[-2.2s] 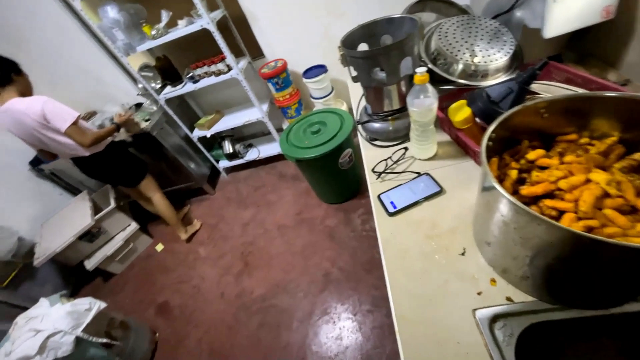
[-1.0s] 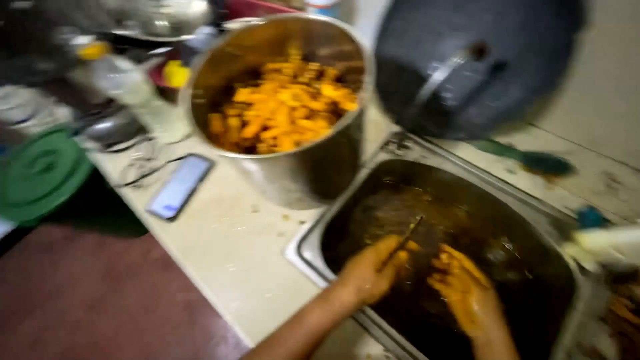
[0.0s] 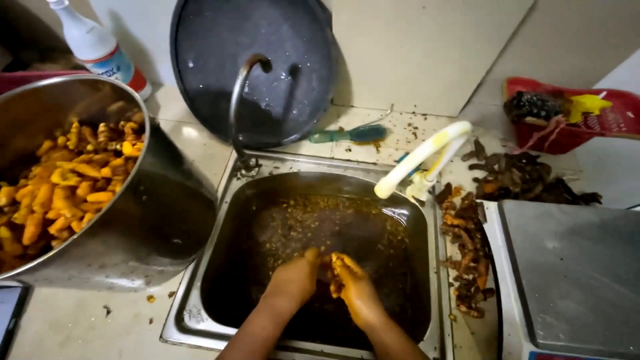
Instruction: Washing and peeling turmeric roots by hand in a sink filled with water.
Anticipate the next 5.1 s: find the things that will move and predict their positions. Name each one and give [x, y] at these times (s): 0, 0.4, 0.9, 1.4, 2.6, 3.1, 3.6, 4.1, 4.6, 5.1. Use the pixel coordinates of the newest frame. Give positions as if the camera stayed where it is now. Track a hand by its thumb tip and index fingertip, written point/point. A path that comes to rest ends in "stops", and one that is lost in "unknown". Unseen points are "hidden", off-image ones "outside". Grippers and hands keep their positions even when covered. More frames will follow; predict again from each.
small knife with dark handle: [299, 276] [279, 292] [253, 312] [266, 302] [264, 294] [251, 290] [319, 264] [259, 308] [318, 263] [317, 262]
small turmeric root: [333, 268] [341, 265] [339, 268] [350, 266] [348, 266] [345, 263] [336, 257] stops
left hand: [320, 264]/[317, 259] [325, 278]/[332, 252] [329, 269]/[322, 259] [348, 284]/[334, 268] [344, 287]/[333, 279] [334, 277]/[323, 275] [333, 270]/[333, 243] [326, 266]/[327, 246] [333, 265]/[332, 250] [328, 268]/[330, 246]
right hand: [337, 268]/[330, 257] [343, 263]/[342, 261] [344, 262]/[339, 256] [352, 257]/[353, 263] [354, 254]/[345, 257] [353, 255]/[348, 255] [346, 263]/[340, 252] [337, 266]/[336, 256] [340, 267]/[336, 249] [345, 264]/[336, 249]

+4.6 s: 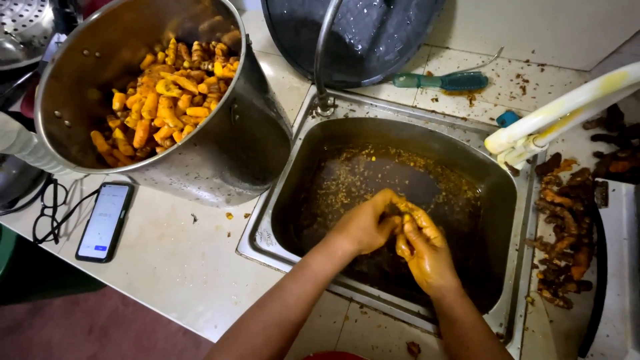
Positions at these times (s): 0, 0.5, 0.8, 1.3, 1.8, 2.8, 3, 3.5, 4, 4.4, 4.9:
small knife with dark handle: [385, 216] [385, 214] [317, 246] [304, 252] [303, 252] [300, 252] [309, 240] [314, 241] [312, 247] [311, 237] [310, 232]
small turmeric root: [404, 217] [403, 213] [403, 216] [403, 217] [406, 221] [405, 225] [402, 230] [406, 232] [407, 232] [404, 235] [401, 239]
left hand: [401, 220]/[401, 205] [396, 222]/[402, 201] [396, 216]/[401, 207] [390, 224]/[397, 212] [401, 226]/[407, 209] [381, 219]/[382, 213] [396, 226]/[385, 218] [406, 244]/[389, 225] [407, 247]/[391, 232] [399, 246]/[386, 235] [402, 251]/[382, 238]
right hand: [406, 224]/[404, 205] [413, 222]/[404, 205] [410, 223]/[406, 206] [406, 225]/[403, 207] [416, 227]/[406, 215] [410, 224]/[398, 217] [406, 226]/[402, 222] [408, 224]/[403, 213] [409, 226]/[402, 216] [407, 225]/[404, 220] [404, 229]/[403, 222]

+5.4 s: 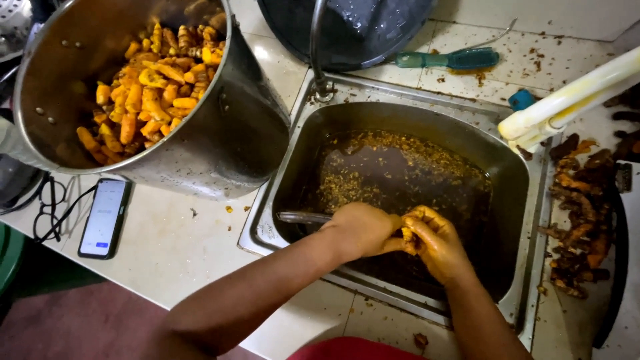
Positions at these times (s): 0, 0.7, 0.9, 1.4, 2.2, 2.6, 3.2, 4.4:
small knife with dark handle: [314, 218] [309, 221] [311, 219] [315, 221] [297, 235] [305, 232] [311, 224] hidden
small turmeric root: [408, 234] [407, 227] [405, 229] [406, 227] [403, 219] [400, 223] [402, 220] hidden
left hand: [406, 249]/[390, 231] [402, 242]/[386, 224] [402, 242]/[386, 221] [399, 242]/[387, 232] [396, 243]/[377, 213] [400, 240]/[384, 224] [392, 232]/[383, 229] [367, 213]/[355, 210]
right hand: [409, 222]/[407, 219] [411, 217]/[404, 213] [409, 217]/[403, 204] [407, 217]/[401, 205] [411, 217]/[406, 201] [405, 223]/[403, 208] [409, 219]/[407, 206] [404, 243]/[410, 237]

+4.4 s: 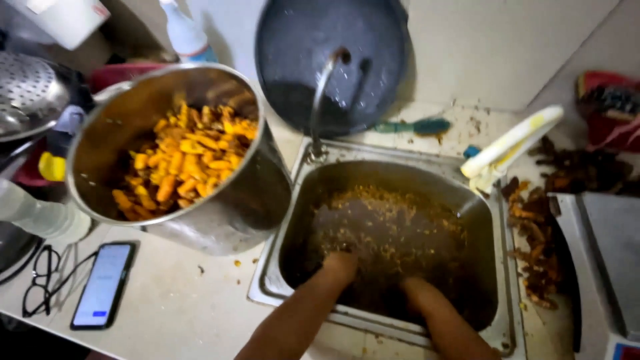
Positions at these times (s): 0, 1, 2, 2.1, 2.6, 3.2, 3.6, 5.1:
small knife with dark handle: hidden hidden [345, 233] [344, 232] [370, 228] [358, 238] [349, 246] [371, 237]
knobby turmeric root: hidden hidden [381, 273] [379, 265] [377, 243] [384, 259] [366, 253] [378, 249]
left hand: [360, 257]/[348, 256] [331, 249]/[338, 227] [323, 253]/[338, 229] [325, 249]/[338, 226] [372, 247]/[369, 240] [339, 263]/[338, 251] [368, 246]/[364, 248] [375, 264]/[365, 242]
right hand: [397, 283]/[401, 278] [383, 168]/[382, 174] [374, 277]/[373, 266] [383, 253]/[372, 250] [395, 225]/[368, 229] [379, 264]/[376, 253] [369, 254]/[370, 240] [383, 243]/[378, 239]

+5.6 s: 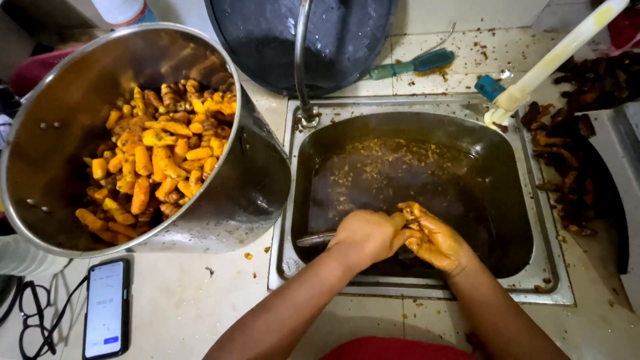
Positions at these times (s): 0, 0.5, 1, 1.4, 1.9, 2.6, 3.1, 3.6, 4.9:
left hand: [412, 238]/[400, 223] [409, 240]/[396, 230] [408, 237]/[394, 222] [406, 237]/[395, 216] [403, 240]/[391, 228] [403, 243]/[386, 226] [405, 239]/[380, 217] [400, 239]/[379, 220] [401, 240]/[382, 228]
right hand: [414, 212]/[405, 210] [412, 211]/[401, 207] [405, 213]/[399, 209] [408, 211]/[400, 205] [406, 214]/[398, 210] [404, 217]/[397, 207] [402, 221]/[395, 206] stops

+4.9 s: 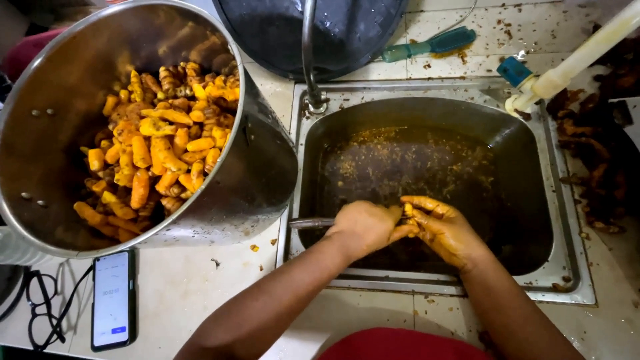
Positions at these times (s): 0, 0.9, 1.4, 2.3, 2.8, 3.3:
knobby turmeric root: [408, 213] [410, 207] [409, 214] [412, 211] [419, 206] [416, 212]
right hand: [412, 213]/[405, 198] [416, 209]/[407, 192] [412, 211]/[405, 197] [417, 211]/[409, 195] [423, 205]/[415, 189] [417, 209]/[410, 194]

